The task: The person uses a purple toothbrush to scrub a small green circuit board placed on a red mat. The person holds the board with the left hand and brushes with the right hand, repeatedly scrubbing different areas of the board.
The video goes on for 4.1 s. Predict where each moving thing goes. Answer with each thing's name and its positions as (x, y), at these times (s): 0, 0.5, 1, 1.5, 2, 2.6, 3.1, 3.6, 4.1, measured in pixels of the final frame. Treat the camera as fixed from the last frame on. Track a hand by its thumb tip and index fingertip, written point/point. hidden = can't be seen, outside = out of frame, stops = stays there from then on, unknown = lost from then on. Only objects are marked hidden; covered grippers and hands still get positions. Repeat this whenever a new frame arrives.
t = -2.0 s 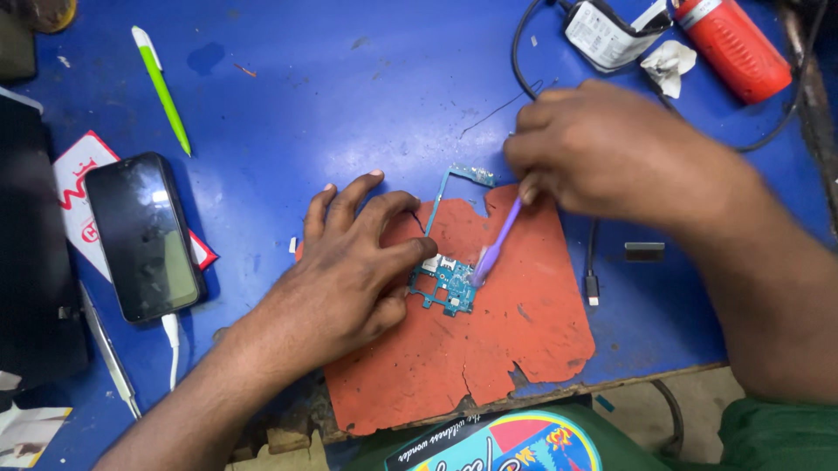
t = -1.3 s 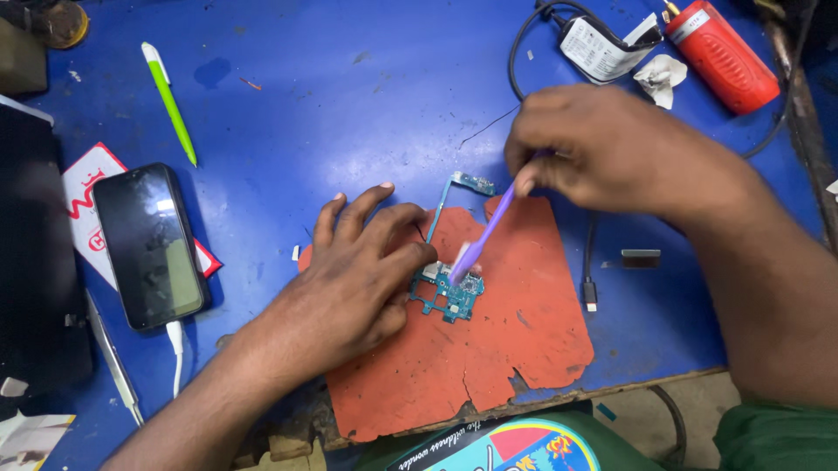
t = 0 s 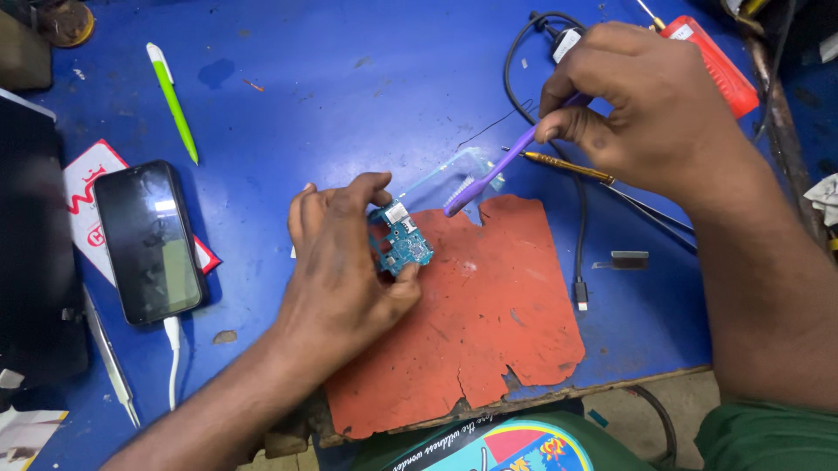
purple toothbrush: (504, 161) (464, 252) (455, 258) (457, 261) (454, 235) (460, 237) (466, 233) (455, 249) (461, 240)
small green circuit board: (402, 241) (426, 282) (429, 280) (430, 279) (429, 279) (431, 277) (436, 275) stops
left hand: (410, 269)/(385, 178) (389, 284)/(424, 228) (391, 276)/(422, 264) (389, 279)/(422, 266) (381, 278)/(423, 260) (380, 275)/(425, 257) stops
right hand: (532, 132)/(555, 107) (484, 228)/(487, 201) (470, 232)/(475, 210) (481, 223)/(479, 211) (468, 216)/(474, 202) (514, 217)/(484, 204) (498, 223)/(487, 205) (494, 216)/(485, 209) (503, 221)/(485, 210)

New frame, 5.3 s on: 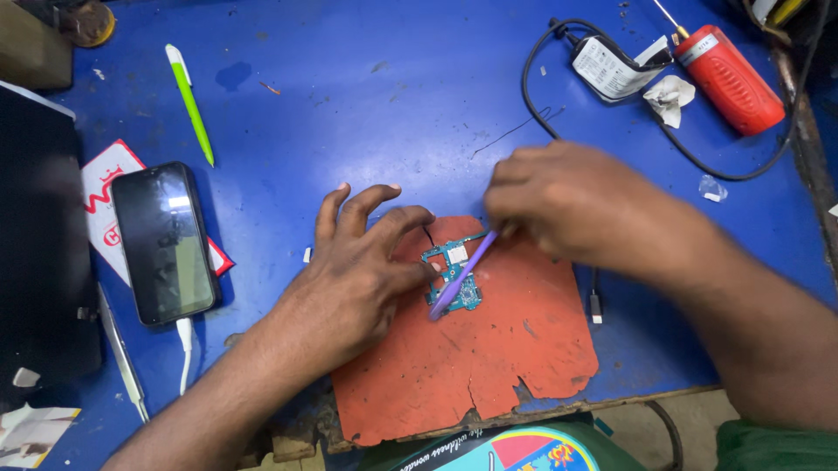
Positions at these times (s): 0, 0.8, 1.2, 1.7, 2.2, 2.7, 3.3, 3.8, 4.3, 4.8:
purple toothbrush: (477, 256) (484, 239) (475, 254) (508, 243) (490, 258) (510, 238) (500, 256) (518, 219) (508, 239) (476, 288)
left hand: (389, 289)/(436, 274) (401, 283)/(438, 270) (405, 286)/(436, 275) (409, 284)/(437, 276) (411, 282)/(437, 276) (410, 285)/(437, 278) (408, 286)/(439, 274) (438, 313)/(438, 267) (437, 326)/(451, 261) (433, 320)/(460, 243)
right hand: (523, 226)/(504, 222) (533, 217)/(514, 216) (532, 222)/(520, 219) (551, 218)/(524, 217) (554, 224)/(526, 215) (548, 216)/(531, 209) (541, 224)/(523, 220) (570, 190)/(562, 178) (532, 229)/(529, 202) (504, 247)/(501, 235)

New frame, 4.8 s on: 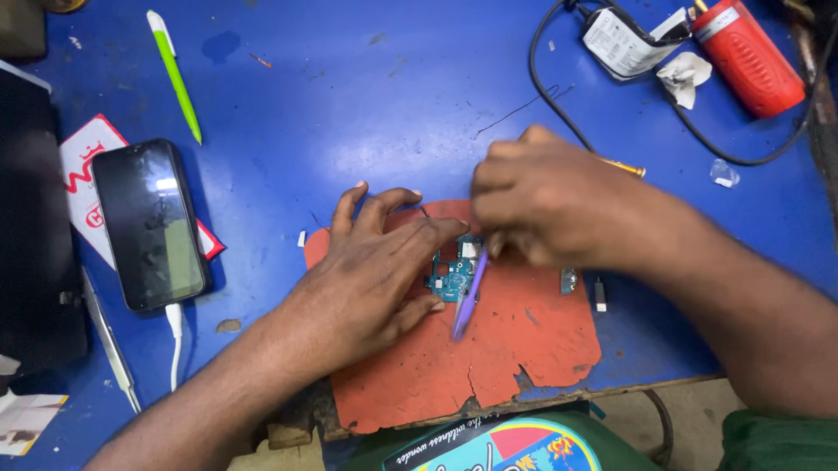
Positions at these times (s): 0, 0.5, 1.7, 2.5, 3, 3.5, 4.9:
purple toothbrush: (478, 275) (495, 240) (485, 248) (499, 234) (477, 262) (478, 237) (459, 253)
left hand: (432, 307)/(462, 228) (432, 308)/(458, 227) (432, 308)/(459, 221) (430, 308)/(459, 224) (434, 309)/(462, 223) (400, 274)/(457, 215) (401, 279)/(447, 231)
right hand: (507, 233)/(505, 220) (511, 221)/(513, 209) (510, 218)/(515, 202) (514, 223)/(520, 206) (507, 233)/(507, 215) (511, 218)/(508, 201) (499, 222)/(486, 215)

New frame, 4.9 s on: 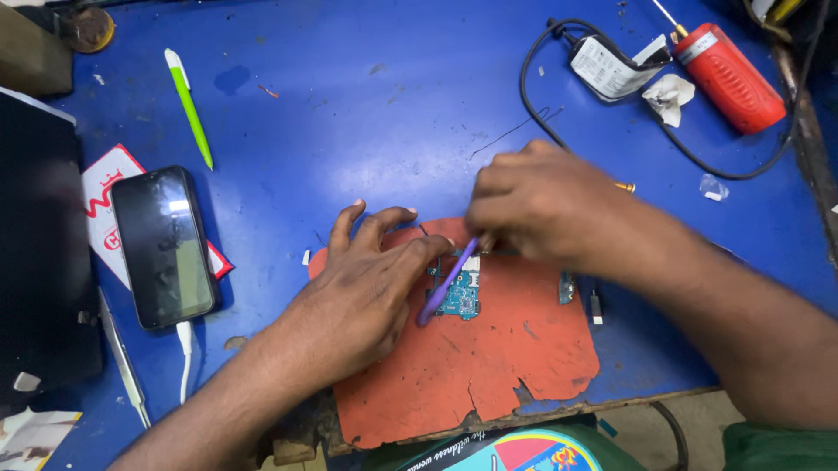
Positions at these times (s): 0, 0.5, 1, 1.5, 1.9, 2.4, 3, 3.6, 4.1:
purple toothbrush: (457, 268) (458, 261) (486, 247) (486, 245) (479, 259) (492, 243) (495, 256) (501, 246) (484, 274)
right hand: (496, 238)/(483, 231) (503, 232)/(484, 225) (513, 229)/(500, 221) (514, 220)/(504, 211) (519, 238)/(513, 219) (519, 229)/(510, 214) (523, 230)/(511, 222) (524, 236)/(504, 226) (521, 241)/(508, 234)

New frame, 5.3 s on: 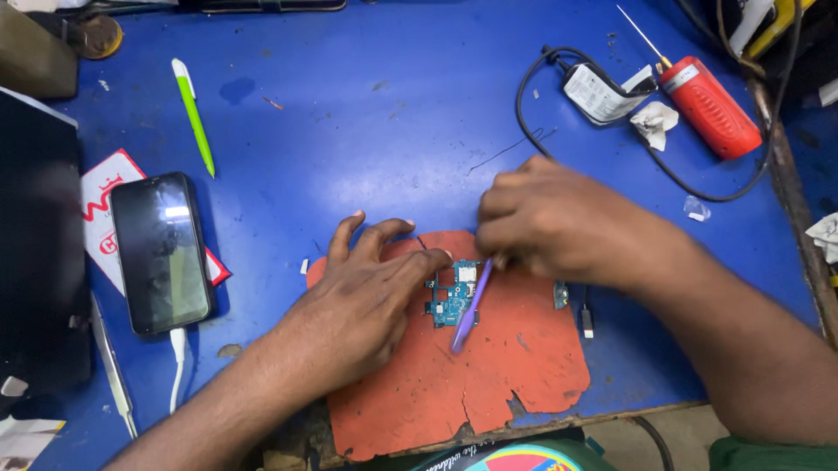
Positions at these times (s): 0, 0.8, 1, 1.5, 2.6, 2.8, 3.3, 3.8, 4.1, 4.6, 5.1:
purple toothbrush: (481, 288) (486, 275) (489, 273) (493, 264) (492, 260) (478, 278) (486, 252) (490, 257) (498, 242) (474, 257) (496, 245)
small green circuit board: (454, 293) (454, 292) (455, 292) (455, 292) (453, 295) (455, 293) (456, 291) (461, 290) (455, 286) (436, 268) (435, 269)
left hand: (398, 303)/(445, 259) (396, 302)/(444, 260) (395, 303)/(444, 258) (399, 302)/(444, 260) (397, 305)/(444, 259) (397, 305)/(444, 260) (397, 305)/(444, 259) (440, 342)/(452, 269) (433, 328)/(445, 250) (417, 312)/(427, 226) (418, 312)/(428, 226)
right hand: (517, 256)/(494, 246) (517, 253)/(506, 243) (516, 255)/(503, 243) (518, 246)/(501, 238) (514, 246)/(496, 238) (512, 251)/(494, 241) (510, 241)/(502, 223) (528, 238)/(531, 227) (533, 227)/(527, 215) (519, 244)/(509, 225) (518, 254)/(512, 233)

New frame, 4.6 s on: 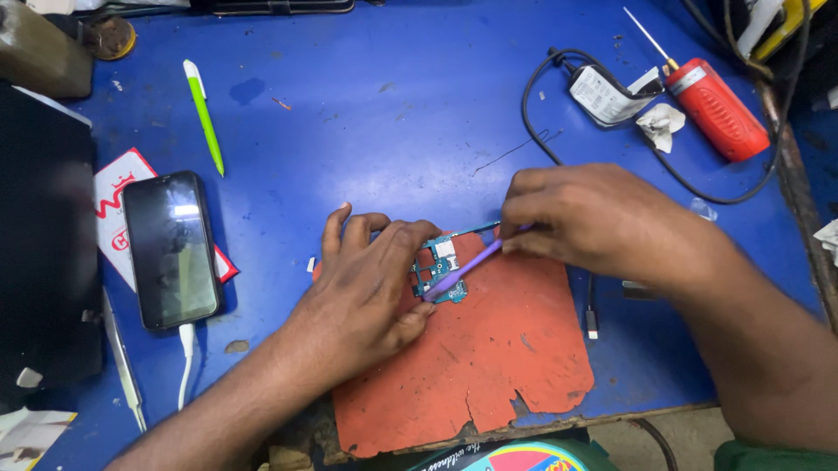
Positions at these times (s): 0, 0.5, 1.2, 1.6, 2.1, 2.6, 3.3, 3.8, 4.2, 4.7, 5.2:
purple toothbrush: (479, 259) (501, 247) (493, 237) (476, 256) (504, 238) (474, 256) (488, 256) (482, 273) (479, 282) (503, 276) (500, 275)
left hand: (422, 312)/(432, 228) (423, 312)/(433, 228) (415, 307)/(433, 228) (416, 308)/(434, 228) (419, 309)/(433, 229) (418, 314)/(434, 233) (419, 311)/(436, 235) (399, 293)/(433, 240) (392, 287)/(430, 248) (388, 293)/(428, 254) (401, 297)/(424, 278)
right hand: (524, 246)/(514, 227) (522, 256)/(517, 235) (524, 246)/(521, 226) (518, 254)/(511, 234) (528, 250)/(525, 232) (516, 257)/(517, 237) (533, 264)/(527, 248) (527, 276)/(514, 257) (537, 280)/(521, 265) (540, 283)/(524, 266) (543, 275)/(535, 257)

